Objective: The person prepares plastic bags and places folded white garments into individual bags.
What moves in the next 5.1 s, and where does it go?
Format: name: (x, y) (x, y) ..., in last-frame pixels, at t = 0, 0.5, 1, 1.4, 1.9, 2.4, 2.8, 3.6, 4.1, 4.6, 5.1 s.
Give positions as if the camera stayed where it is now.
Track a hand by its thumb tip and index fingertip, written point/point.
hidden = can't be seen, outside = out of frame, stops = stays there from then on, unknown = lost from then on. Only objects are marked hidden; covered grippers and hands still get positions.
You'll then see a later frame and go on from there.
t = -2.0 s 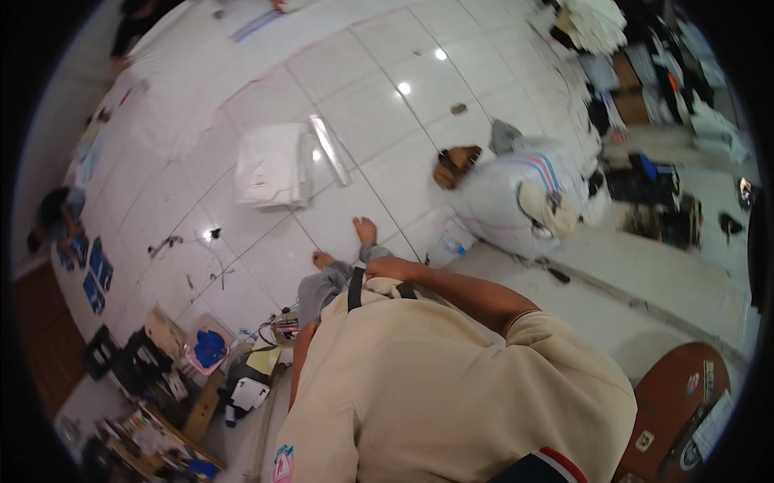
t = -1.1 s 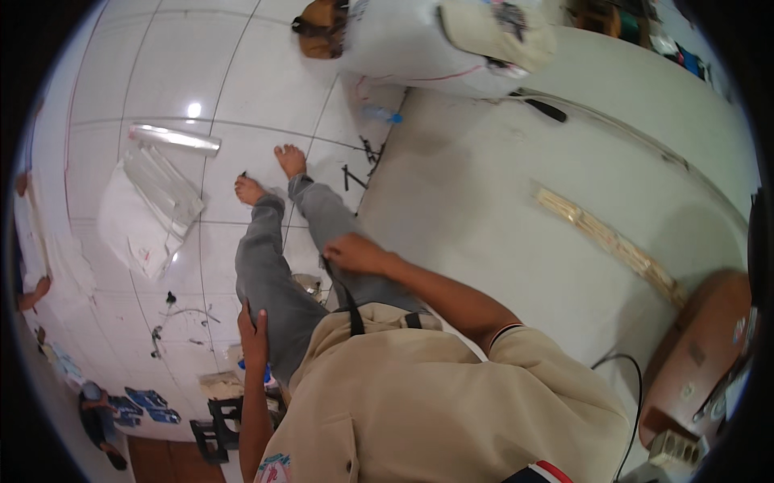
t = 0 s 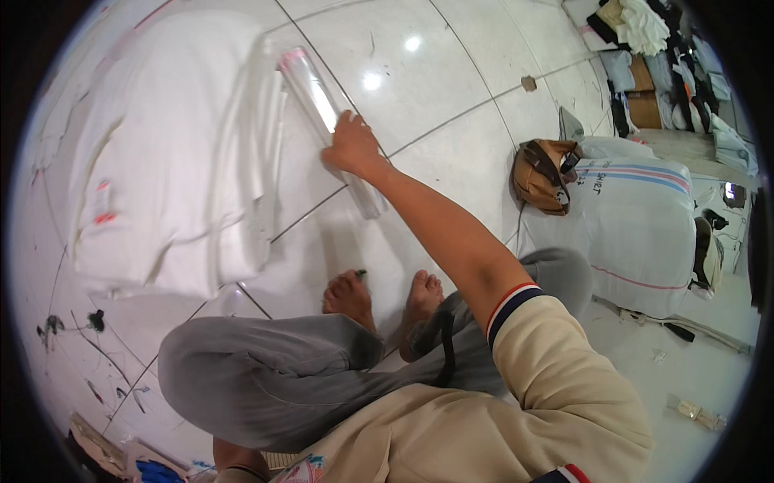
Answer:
rolled bundle of clear plastic bags: (331, 130) (319, 144) outside (381, 180) (392, 170) (335, 210) (328, 214) (326, 208) (332, 216) (321, 215) (321, 214)
left hand: (275, 318)/(254, 321) (205, 396)/(180, 387) (170, 360)/(167, 370) (174, 377)/(172, 390) (364, 215)/(323, 171) (333, 218)/(332, 194) (345, 222)/(324, 179) (338, 226)/(307, 172) (325, 207)/(306, 175) (306, 198)/(323, 194) (314, 199)/(307, 181)
right hand: (332, 150)/(352, 112) (320, 121)/(328, 117) outside (405, 109)/(354, 118) (380, 161)/(365, 169) (351, 186)/(339, 192) (332, 205)/(331, 180) (335, 206)/(330, 170) (343, 185)/(344, 154) (333, 198)/(333, 156) (337, 209)/(336, 161)

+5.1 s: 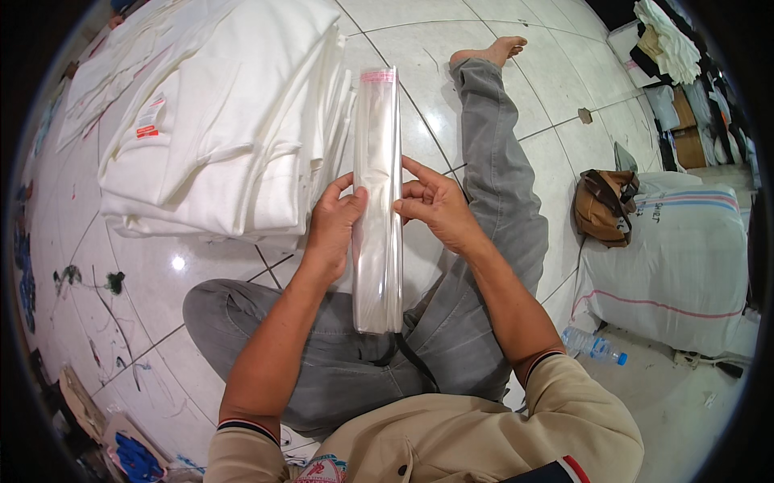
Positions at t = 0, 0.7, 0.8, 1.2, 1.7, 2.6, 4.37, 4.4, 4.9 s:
rolled bundle of clear plastic bags: (379, 200) (376, 207) (377, 207) (373, 208) stops
left hand: (371, 190)/(366, 177) (380, 227)/(374, 176) (380, 226)/(374, 174) (374, 225)/(352, 171) (377, 230)/(350, 174) (382, 236)/(358, 180) (376, 238)/(355, 175) stops
right hand: (395, 205)/(398, 159) (382, 217)/(393, 162) (384, 215)/(397, 159) (391, 207)/(396, 191) (391, 202)/(396, 202) (393, 203)/(396, 198) (388, 192)/(386, 189) (386, 195)/(385, 189) (389, 200)/(390, 196)

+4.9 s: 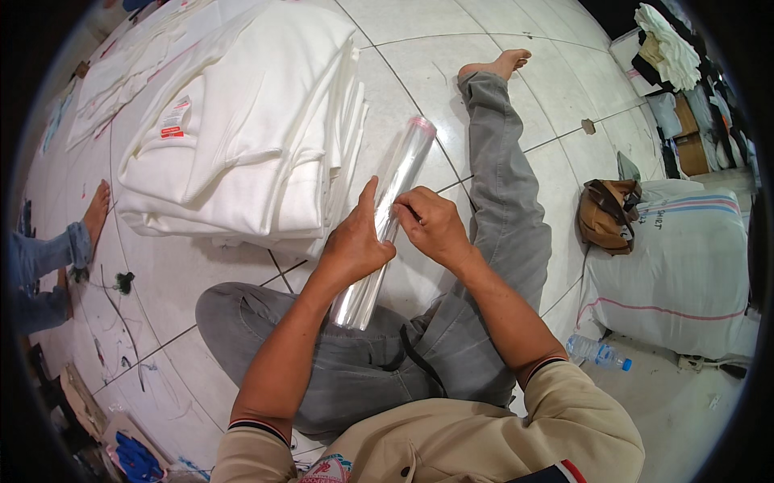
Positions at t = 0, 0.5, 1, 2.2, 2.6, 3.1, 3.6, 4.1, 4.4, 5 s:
rolled bundle of clear plastic bags: (383, 222) (384, 212) (394, 227) (435, 237) (438, 236) (440, 234) (427, 216) (427, 216) (414, 217) (416, 208)
left hand: (384, 245)/(369, 179) (389, 227)/(366, 186) (403, 213)/(410, 215) (440, 240)/(437, 221) (444, 235)/(441, 218) (448, 234)/(445, 215) (433, 238)/(421, 207) (443, 246)/(414, 204) (414, 231)/(407, 206) (392, 218)/(389, 192)
right hand: (401, 209)/(401, 204) (436, 173)/(429, 178) (423, 184)/(417, 187) (565, 153)/(566, 152) (561, 162)/(563, 159) (534, 172)/(543, 168) (462, 177)/(442, 180) (427, 193)/(418, 193) (430, 196)/(420, 194) (447, 183)/(435, 173)

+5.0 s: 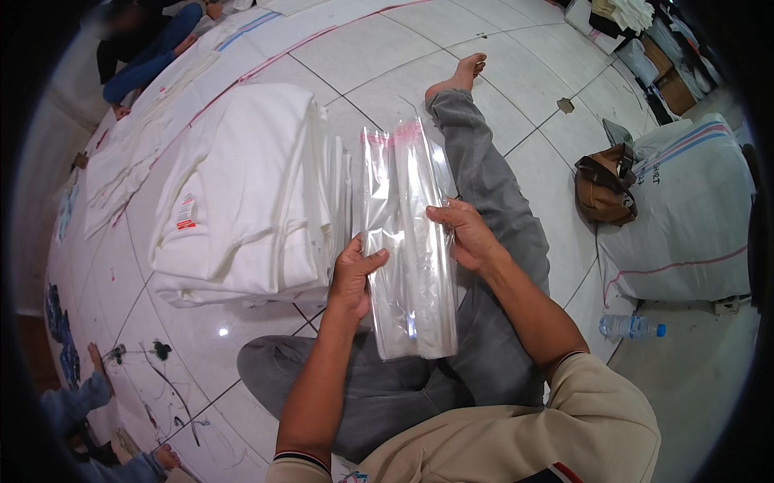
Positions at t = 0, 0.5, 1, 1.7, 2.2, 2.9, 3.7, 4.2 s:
rolled bundle of clear plastic bags: (409, 239) (404, 240) (406, 240) (430, 232) (435, 235) (435, 220) (409, 237) (404, 243)
left hand: (389, 253)/(383, 230) (396, 257)/(379, 229) (400, 261)/(390, 234) (401, 242)/(393, 218) (395, 244)/(396, 229) (387, 254)/(388, 247) (360, 250)/(359, 235) (356, 259)/(345, 235)
right hand: (430, 210)/(418, 203) (402, 216)/(414, 202) (422, 213)/(411, 216) (458, 197)/(448, 189) (442, 208)/(429, 201) (484, 185)/(475, 176) (448, 207)/(444, 203) (420, 185)/(422, 175)

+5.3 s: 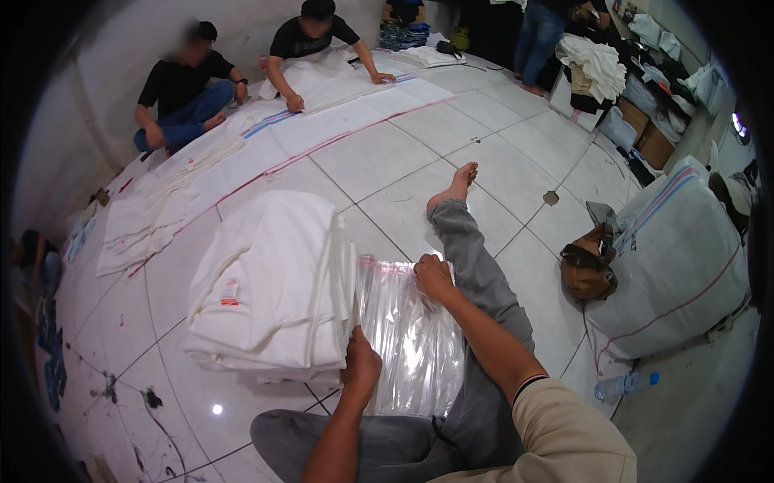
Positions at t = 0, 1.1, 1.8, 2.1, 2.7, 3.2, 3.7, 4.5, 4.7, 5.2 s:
rolled bundle of clear plastic bags: (409, 338) (406, 337) (406, 338) (407, 337) (389, 343) (413, 339) (418, 341) (422, 337) (415, 333) (402, 324)
thin bunch of clear plastic bags: hidden hidden hidden hidden (428, 308) (506, 246) (521, 260) (522, 266) stops
left hand: (365, 349)/(356, 331) (366, 347)/(356, 330) (366, 347)/(356, 329) (367, 348)/(356, 330) (374, 331)/(357, 330) (387, 354)/(387, 340) (400, 352)/(373, 336) (437, 365)/(421, 331) (432, 363)/(413, 329) (405, 358)/(404, 327)
right hand: (422, 277)/(420, 274) (423, 276)/(422, 270) (420, 279)/(418, 272) (422, 278)/(418, 272) (462, 246)/(460, 239) (573, 263)/(572, 262) (580, 279)/(581, 275) (579, 287)/(579, 284) stops

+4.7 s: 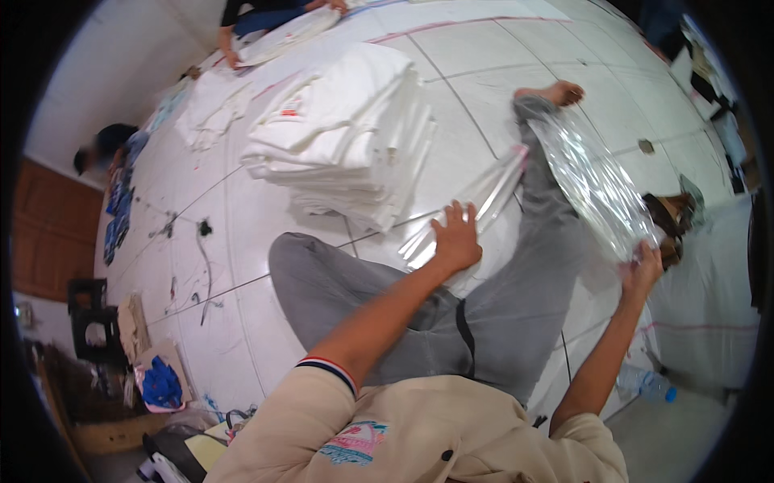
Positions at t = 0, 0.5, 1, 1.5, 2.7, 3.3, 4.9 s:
rolled bundle of clear plastic bags: (469, 213) (460, 200) (426, 213) (239, 329) (277, 336) stops
thin bunch of clear plastic bags: (595, 187) (595, 190) (602, 187) (599, 156) (473, 165) (417, 117) (693, 107)
stack of folded white garments: (339, 130) (339, 130) (339, 130) (339, 130) (337, 134) (300, 142) (280, 164)
left hand: (474, 247)/(466, 204) (450, 232)/(459, 199) (352, 224)/(379, 206) (250, 354)/(241, 333) (284, 180)/(290, 177) (269, 207)/(273, 208) (342, 241)/(334, 213)
right hand: (643, 240)/(645, 241) (645, 242)/(647, 239) (649, 237)/(651, 241) (646, 198)/(647, 198) (407, 182)/(408, 178) (359, 152)/(362, 148) unknown

